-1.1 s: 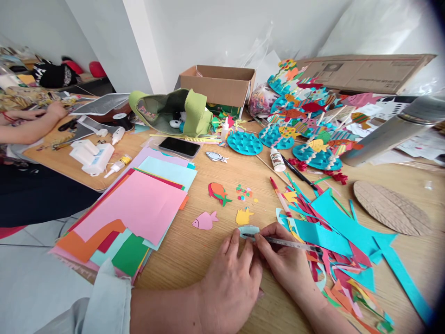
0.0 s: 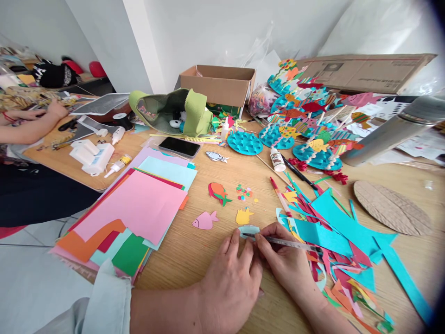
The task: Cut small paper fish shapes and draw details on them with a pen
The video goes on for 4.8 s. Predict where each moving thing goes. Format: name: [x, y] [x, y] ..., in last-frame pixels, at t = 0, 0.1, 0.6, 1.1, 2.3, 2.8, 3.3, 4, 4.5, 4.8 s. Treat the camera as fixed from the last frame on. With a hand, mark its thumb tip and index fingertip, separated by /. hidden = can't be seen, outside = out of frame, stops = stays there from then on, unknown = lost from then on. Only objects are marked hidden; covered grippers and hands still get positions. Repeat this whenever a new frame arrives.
clear ballpoint pen: [282, 242] [282, 242] [281, 242] [282, 242] [282, 242] [281, 242] [281, 242] [285, 243] [299, 245] [299, 242]
left hand: [265, 287]/[259, 250] [265, 288]/[259, 249] [266, 288]/[259, 249] [266, 287]/[259, 249] [266, 287]/[259, 250] [266, 289]/[259, 251] [265, 287]/[258, 250] [266, 289]/[259, 251] [267, 288]/[256, 259] [267, 288]/[257, 257]
right hand: [256, 233]/[260, 241] [255, 232]/[260, 242] [255, 234]/[259, 242] [255, 234]/[259, 242] [255, 233]/[260, 243] [255, 234]/[259, 244] [255, 234]/[259, 243] [257, 234]/[262, 243] [269, 229]/[271, 236] [267, 227]/[270, 235]

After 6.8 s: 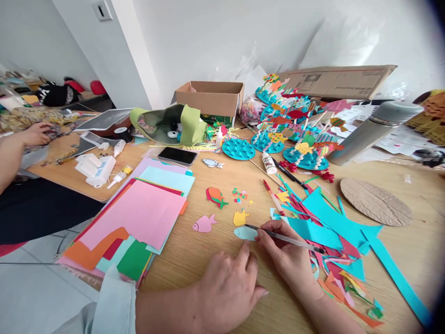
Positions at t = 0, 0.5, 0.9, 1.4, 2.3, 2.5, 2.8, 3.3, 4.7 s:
clear ballpoint pen: [285, 238] [283, 237] [284, 237] [273, 231] stops
right hand: [258, 229]/[262, 232] [257, 228]/[259, 230] [258, 229]/[261, 231] [250, 227]/[257, 231] stops

